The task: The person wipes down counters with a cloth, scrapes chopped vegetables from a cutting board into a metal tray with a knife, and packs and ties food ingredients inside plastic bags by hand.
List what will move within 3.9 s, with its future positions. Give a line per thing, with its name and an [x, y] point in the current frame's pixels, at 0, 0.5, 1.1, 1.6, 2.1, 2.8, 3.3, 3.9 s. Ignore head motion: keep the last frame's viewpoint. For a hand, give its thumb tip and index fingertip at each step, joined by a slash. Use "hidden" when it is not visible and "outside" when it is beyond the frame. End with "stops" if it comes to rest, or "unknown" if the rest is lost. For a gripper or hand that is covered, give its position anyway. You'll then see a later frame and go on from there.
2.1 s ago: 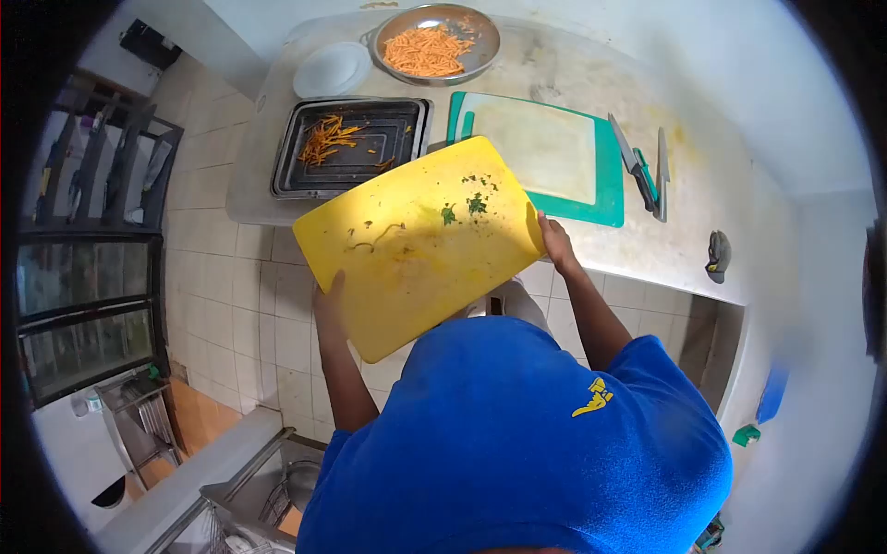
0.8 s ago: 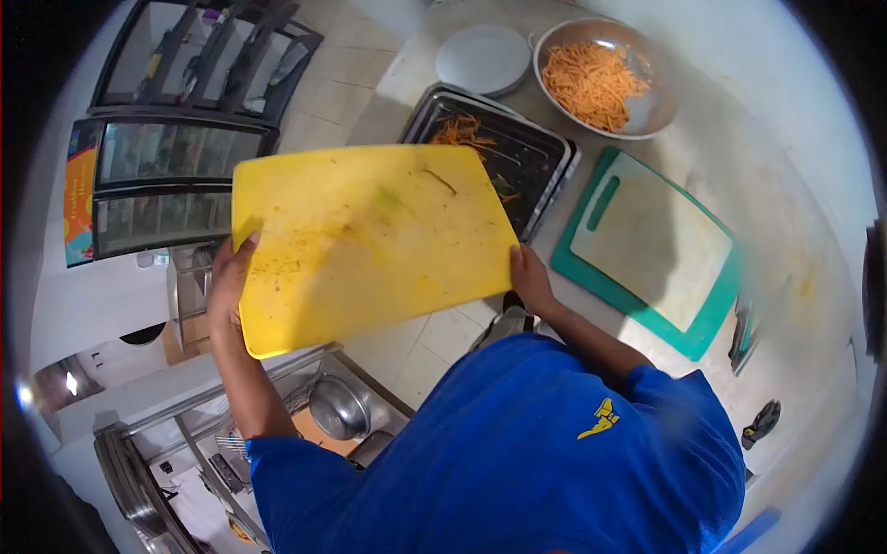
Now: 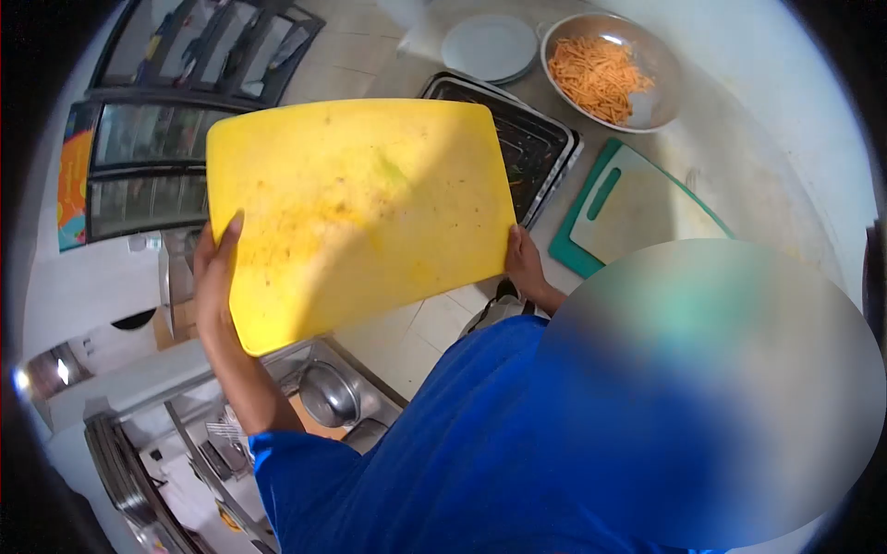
yellow cutting board: [358, 215] [359, 248] [373, 210] [335, 203] [306, 130] [300, 166] [312, 179] [303, 185]
black-handled knife: [735, 329] [735, 329] [735, 329] [735, 329] [735, 329] [735, 309] [317, 246] [360, 266]
left hand: [235, 223]/[241, 215] [233, 257]/[233, 242] [246, 223]/[249, 218] [217, 223]/[214, 208] [137, 133]/[143, 98] [169, 139]/[166, 141] [167, 139]/[167, 145] [173, 145]/[171, 149]
right hand: [514, 229]/[504, 232] [525, 226]/[516, 232] [541, 192]/[529, 202] [500, 221]/[492, 225] [717, 315]/[725, 312] [689, 328]/[690, 324] [359, 281]/[373, 253] [381, 288]/[388, 270]

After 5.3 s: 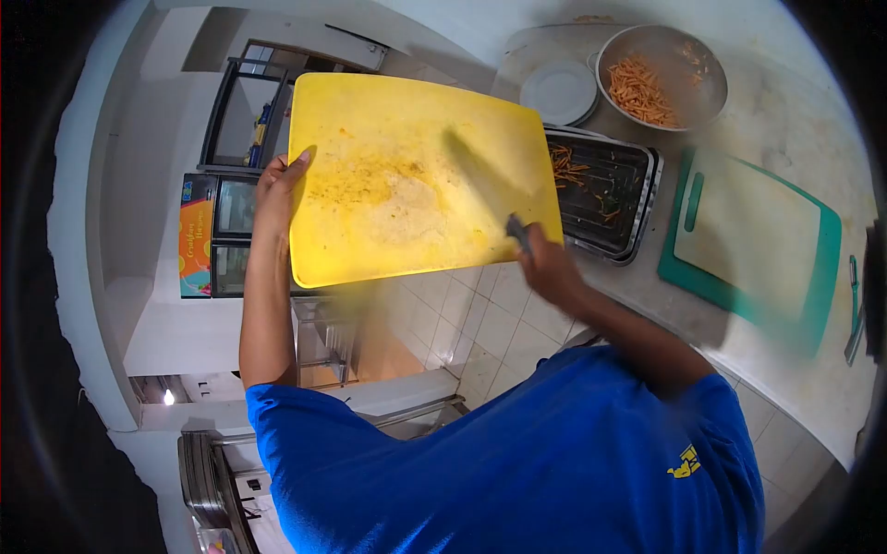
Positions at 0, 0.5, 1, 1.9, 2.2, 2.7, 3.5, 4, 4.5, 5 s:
yellow cutting board: [419, 177] [413, 172] [446, 174] [435, 268] [497, 376] [798, 398] [558, 313] hidden [863, 311] [786, 249]
white cutting board: [748, 233] [748, 233] [748, 233] [748, 233] [748, 233] [748, 233] [761, 243] [841, 295] hidden hidden
black-handled knife: [488, 191] [458, 209] [462, 221] [656, 253] [779, 375] [854, 371] hidden hidden hidden hidden
left hand: [305, 150]/[305, 159] [302, 153]/[299, 161] [297, 159]/[296, 164] [294, 186]/[299, 177] [299, 218]/[300, 218] [372, 256]/[365, 253] [361, 327]/[354, 325] [399, 220]/[394, 213] [729, 140]/[719, 137] [684, 180]/[682, 179]
right hand: [519, 251]/[528, 237] [494, 263]/[497, 246] [503, 267]/[509, 253] [646, 299]/[657, 298] [748, 402]/[753, 407] [846, 381]/[854, 382] [708, 301]/[717, 273] [846, 389]/[848, 389] unknown

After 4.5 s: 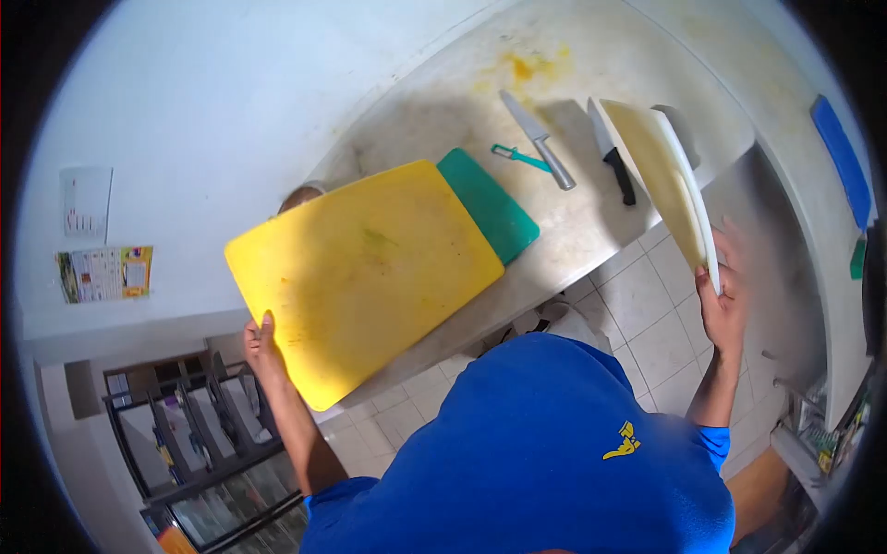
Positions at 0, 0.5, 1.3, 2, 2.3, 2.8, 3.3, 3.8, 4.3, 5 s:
yellow cutting board: [363, 274] [418, 254] [439, 238] stops
white cutting board: [663, 180] [673, 175] [558, 211] [433, 235] stops
black-handled knife: [610, 152] [610, 152] [610, 152] [610, 152] [610, 152] [607, 139] [607, 135] [574, 103] [443, 235] [426, 240]
all-steel knife: [536, 138] [536, 138] [536, 138] [536, 138] [536, 138] [536, 138] [525, 117] [516, 125] [387, 283] [381, 277]
left hand: [265, 317]/[264, 319] [343, 302]/[347, 299] [347, 295]/[347, 294] [359, 314]/[378, 305] [376, 300]/[386, 297] [448, 243]/[445, 237] [558, 157]/[540, 157] [548, 163]/[535, 169] [434, 309]/[424, 319] [425, 312]/[403, 310]
right hand: [703, 272]/[700, 276] [730, 246]/[726, 245] [572, 298]/[563, 275] [374, 321]/[380, 309] [388, 318]/[390, 306] [612, 164]/[626, 144] [611, 158]/[619, 145] [571, 126]/[578, 117] [463, 260]/[452, 237] [542, 172]/[550, 160]

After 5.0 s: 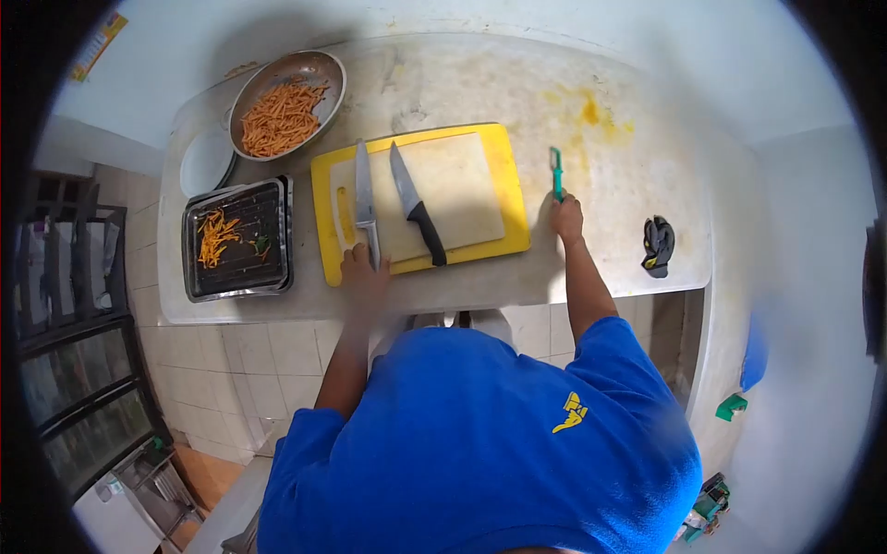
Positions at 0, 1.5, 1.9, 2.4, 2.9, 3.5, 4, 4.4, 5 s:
all-steel knife: [364, 201] [519, 225] [519, 225] [519, 225] [519, 225] [519, 225] hidden hidden hidden
green vegetable peeler: [557, 176] [638, 239] [638, 239] [638, 239] [638, 239] [638, 239] hidden hidden hidden
dark grey cloth with yellow marks: [657, 245] [673, 244] [688, 256] [712, 327] [690, 402] [667, 461] [673, 472] [656, 498] [628, 536]
left hand: [387, 261]/[363, 246] [668, 269]/[683, 245] [692, 279]/[701, 268] [715, 342]/[720, 327] [693, 423]/[702, 411] [576, 525]/[576, 524] [585, 531]/[581, 529] [611, 532]/[608, 528] outside
right hand: [552, 201]/[563, 196] [625, 377]/[624, 374] [644, 382]/[640, 381] [725, 325]/[715, 321] [697, 391]/[685, 396] [680, 463]/[670, 463] [680, 474]/[676, 469] [662, 501]/[659, 496] [636, 537]/[629, 536]

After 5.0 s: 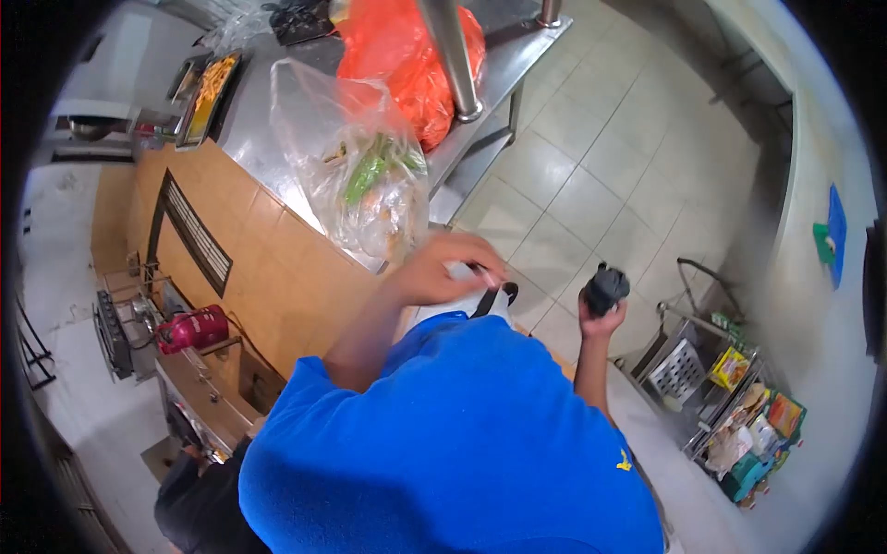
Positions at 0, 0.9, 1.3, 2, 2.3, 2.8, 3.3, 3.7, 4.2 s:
dark grey cloth with yellow marks: [604, 289] [379, 251] [441, 288] [416, 302] [410, 285] [324, 220] [237, 150] [337, 122] [320, 105]
clear plastic bag of vegetables: [360, 173] [363, 199] [328, 203] [313, 198] [317, 191] [263, 193] [289, 190] stops
small translucent plastic bag: hidden hidden hidden hidden hidden hidden hidden [361, 40] [374, 53]
left hand: [489, 276]/[497, 263] [310, 148]/[308, 132] [236, 141]/[252, 145] [191, 182]/[226, 202] [187, 179]/[221, 192] [193, 213]/[200, 173] [353, 15]/outside [337, 140]/[360, 122] [364, 88]/[384, 69]
right hand: [621, 297]/[611, 274] [371, 261]/[384, 228] [351, 297]/[366, 275] [350, 294]/[354, 266] [358, 270]/[365, 249] [206, 244]/[196, 229] [290, 137]/[290, 98] [388, 128]/[380, 102] [344, 79]/[349, 62]

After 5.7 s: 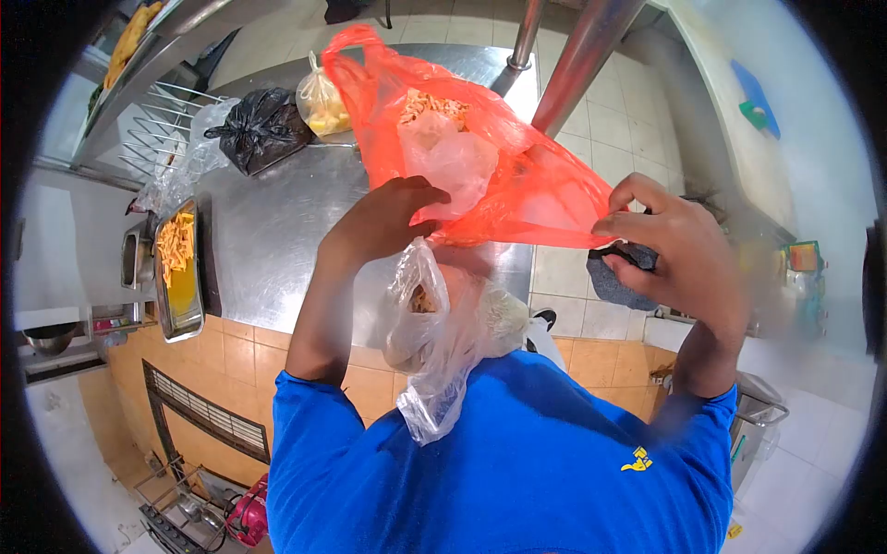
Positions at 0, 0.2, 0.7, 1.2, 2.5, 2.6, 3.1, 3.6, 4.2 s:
dark grey cloth with yellow marks: [622, 274] [631, 271] [293, 229] [336, 230] stops
red plastic bag: [464, 159] [464, 165] [449, 170] [469, 196] [475, 172] [470, 176] [448, 194] [461, 150] [439, 168]
small translucent plastic bag: [450, 163] [450, 163] [450, 163] [450, 163] [455, 161] [443, 158] [443, 158] [423, 121] [421, 127]
left hand: [432, 227]/[444, 195] [453, 235]/[461, 163] [279, 249]/[264, 228] [347, 185]/[326, 166] [462, 183]/[459, 139] [395, 161]/[389, 135] [419, 139]/[398, 94] [396, 158]/[387, 116] [420, 146]/[418, 88]
right hand: [628, 262]/[611, 234] [623, 254]/[611, 210] [533, 204]/[523, 152] [599, 293]/[590, 285] [613, 301]/[662, 240] [598, 307]/[679, 238] [482, 182]/[443, 156] [459, 47]/[441, 34] [421, 87]/[419, 60]

